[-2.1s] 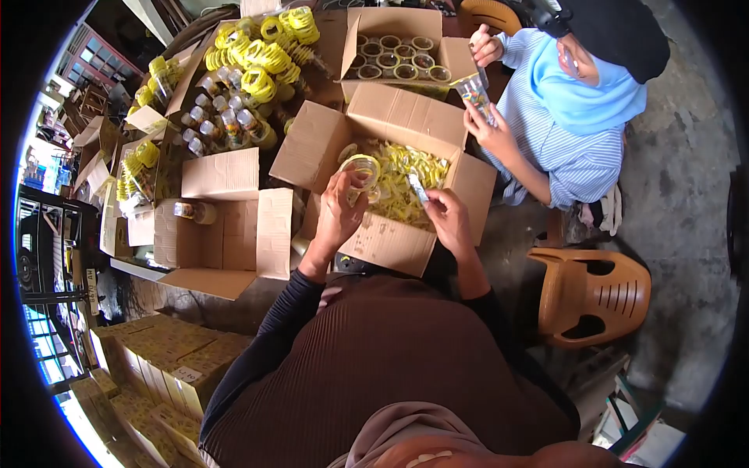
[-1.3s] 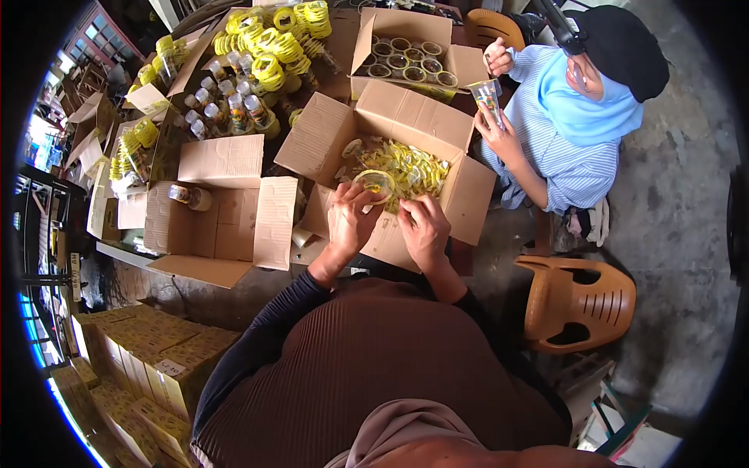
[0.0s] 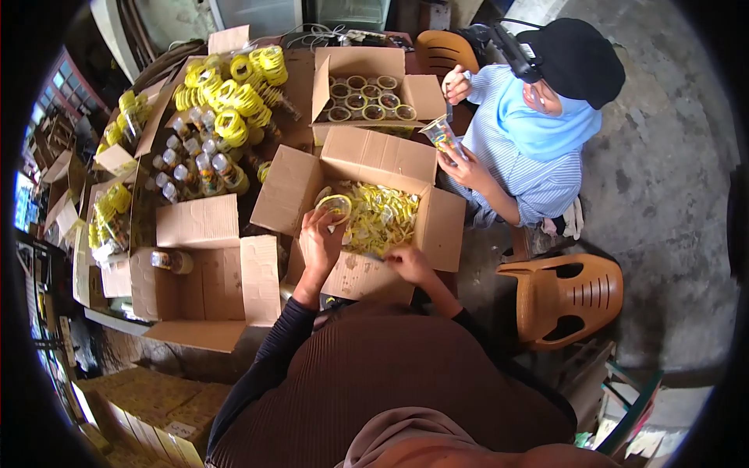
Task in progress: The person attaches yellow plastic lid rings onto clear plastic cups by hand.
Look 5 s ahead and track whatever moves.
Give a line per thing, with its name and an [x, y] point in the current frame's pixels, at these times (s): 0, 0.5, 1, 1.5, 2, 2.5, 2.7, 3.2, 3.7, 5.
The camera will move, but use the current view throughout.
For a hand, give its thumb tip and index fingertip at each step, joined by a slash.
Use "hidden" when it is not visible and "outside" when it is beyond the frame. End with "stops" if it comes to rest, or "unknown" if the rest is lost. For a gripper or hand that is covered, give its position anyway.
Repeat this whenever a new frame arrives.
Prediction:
clear plastic cup with yellow rim: [334, 212] [353, 225] [372, 243] [372, 235] [369, 246] [364, 246] [365, 246] [371, 253] [386, 248] [376, 266]
left hand: [344, 220]/[339, 213] [361, 236]/[358, 229] [375, 255]/[376, 248] [369, 252]/[377, 245] [373, 259]/[374, 253] [367, 259]/[364, 253] [368, 259]/[366, 252] [376, 263]/[376, 257] [381, 265]/[383, 259] [380, 277]/[371, 251]
right hand: [386, 260]/[384, 251] [385, 252]/[387, 247] [389, 237]/[387, 237] [392, 241]/[390, 244] [387, 249]/[387, 252] [386, 254]/[388, 247] [379, 258]/[381, 252] [389, 262]/[390, 259] [411, 239]/[410, 236] [382, 253]/[388, 248]

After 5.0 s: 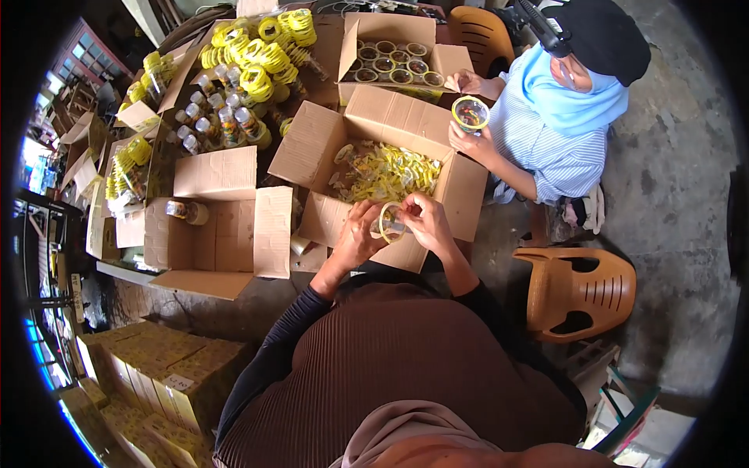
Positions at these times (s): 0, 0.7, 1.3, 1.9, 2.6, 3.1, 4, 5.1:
clear plastic cup with yellow rim: [390, 222] [393, 218] [376, 227] [354, 214] [390, 206] [386, 195] [376, 205] [392, 209]
flat metal cutter blade: [396, 227] [396, 227] [396, 227] [395, 204] hidden hidden [408, 235] [408, 235]
left hand: [392, 233]/[386, 205] [407, 230]/[385, 204] [384, 213]/[368, 196] [363, 224]/[360, 217] [399, 214]/[402, 205] [393, 204]/[397, 197] [379, 225]/[388, 213] [383, 234]/[398, 210]
right hand: [397, 209]/[404, 205] [405, 220]/[407, 209] [401, 195]/[398, 189] [403, 208]/[405, 202] [408, 202]/[409, 195] [412, 199]/[413, 193] [394, 203]/[390, 204] [401, 196]/[401, 189]

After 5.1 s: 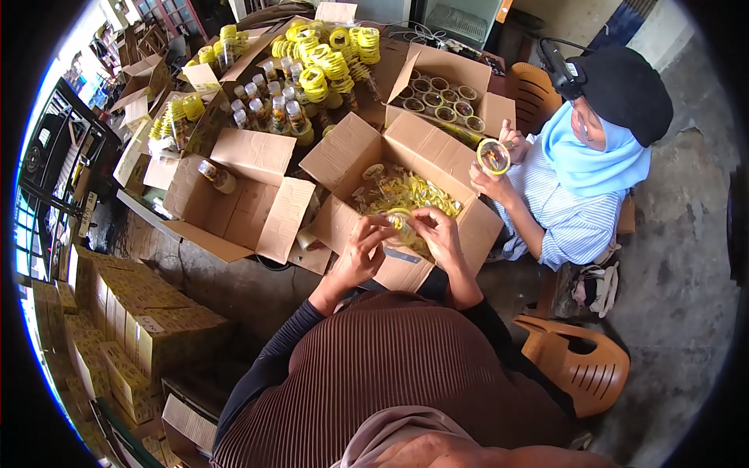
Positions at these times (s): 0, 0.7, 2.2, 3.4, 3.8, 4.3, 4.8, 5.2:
clear plastic cup with yellow rim: [396, 226] [392, 228] [374, 223] [368, 215] [386, 233] [385, 243] [361, 240] [350, 244]
flat metal cutter blade: [404, 256] [404, 256] [395, 233] [394, 246] [400, 257] stops
left hand: [380, 246]/[399, 226] [401, 252]/[387, 208] [364, 221]/[368, 212] [359, 215]/[359, 204] [381, 222]/[390, 210] [379, 237]/[388, 226] [365, 246]/[373, 233] [354, 245]/[362, 236]
right hand: [409, 218]/[411, 212] [410, 218]/[409, 220] [404, 233]/[404, 227] [401, 251]/[404, 243] [404, 219]/[406, 210] [397, 231]/[398, 227] [380, 234]/[383, 232] [371, 236]/[373, 234]

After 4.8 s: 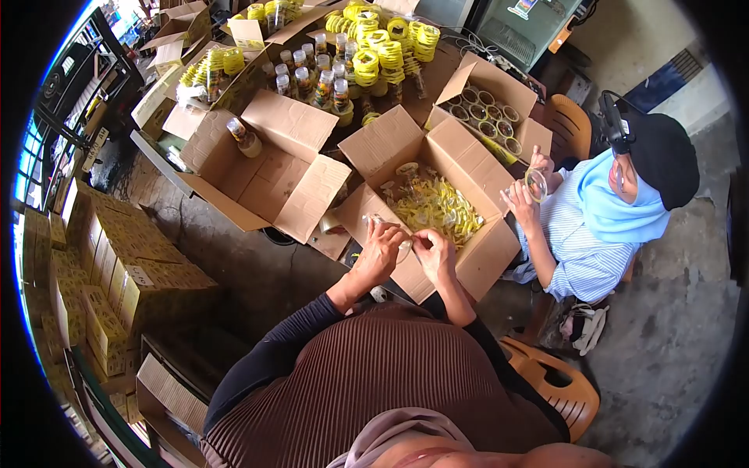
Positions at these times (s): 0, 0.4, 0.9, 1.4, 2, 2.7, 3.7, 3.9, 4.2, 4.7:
clear plastic cup with yellow rim: [392, 236] [381, 238] [346, 218] [341, 216] [379, 228] [372, 211] [413, 229] [423, 218] [434, 213] [439, 221]
flat metal cutter blade: [423, 260] [423, 260] [423, 260] [423, 260] [419, 256] [415, 252] [429, 222] [435, 228] hidden hidden
left hand: [395, 243]/[405, 232] [385, 240]/[395, 233] [342, 211]/[355, 203] [332, 231]/[335, 195] [374, 252]/[385, 236] [370, 225]/[373, 216] [406, 230]/[404, 225] [424, 223]/[420, 218] [435, 215]/[435, 211] [436, 224]/[445, 222]
right hand: [413, 235]/[416, 233] [403, 234]/[406, 232] [368, 218]/[369, 216] [363, 228]/[368, 227] [397, 237]/[396, 236] [419, 259]/[428, 244] [440, 234]/[444, 223] [443, 234]/[446, 225] [445, 223]/[449, 217] [450, 218]/[454, 211]

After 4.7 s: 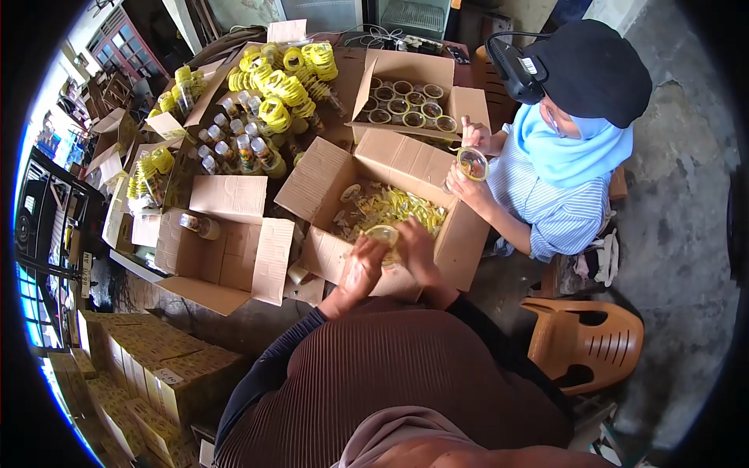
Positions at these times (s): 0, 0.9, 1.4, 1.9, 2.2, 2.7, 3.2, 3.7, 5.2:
clear plastic cup with yellow rim: [382, 243] [382, 265] [362, 269] [351, 263] [339, 253] [320, 240] [328, 239] [309, 252] [280, 242]
left hand: [380, 248]/[388, 242] [363, 242]/[369, 242] [368, 261]/[365, 241] [371, 283]/[350, 247] [351, 266]/[330, 239] [329, 256]/[314, 219] [329, 254]/[323, 216] [311, 267]/[307, 240] [283, 262]/[284, 224]
right hand: [399, 230]/[399, 223] [386, 236]/[386, 226] [379, 244]/[379, 242] [383, 230]/[385, 229] [385, 230]/[385, 225] [337, 237]/[336, 234] [344, 231]/[342, 235] [319, 236]/[319, 240] [289, 255]/[288, 249]

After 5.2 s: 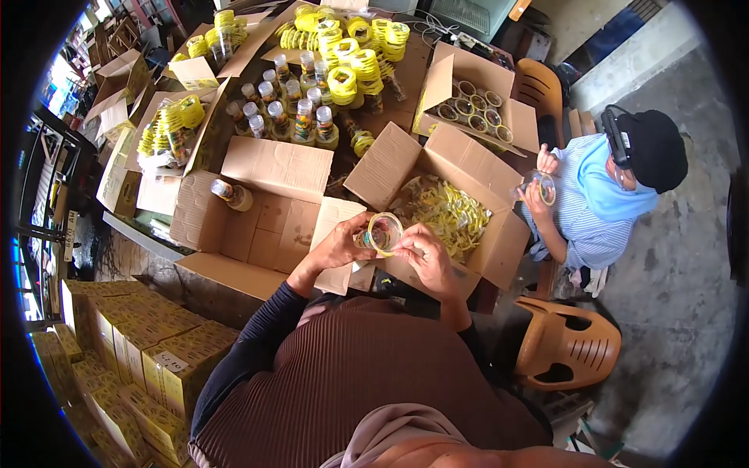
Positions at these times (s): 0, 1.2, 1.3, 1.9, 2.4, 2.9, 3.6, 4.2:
clear plastic cup with yellow rim: [380, 234] [451, 242] [426, 227] [435, 247] [426, 254] [448, 250] [456, 250] [459, 257]
flat metal cutter blade: [439, 263] [439, 263] [439, 263] [434, 261] [442, 257] [452, 252] hidden hidden
left hand: [378, 255]/[382, 214] [452, 252]/[442, 245] [431, 236]/[421, 232] [440, 258]/[430, 250] [434, 263]/[429, 264] [451, 266]/[457, 259] [459, 263]/[466, 257] [458, 266]/[462, 261]
right hand: [395, 250]/[397, 244] [481, 247]/[484, 245] [480, 254]/[483, 251] [449, 269]/[455, 256] [469, 252]/[474, 249] [478, 260]/[481, 256] [484, 257]/[488, 254] [481, 249]/[487, 248]

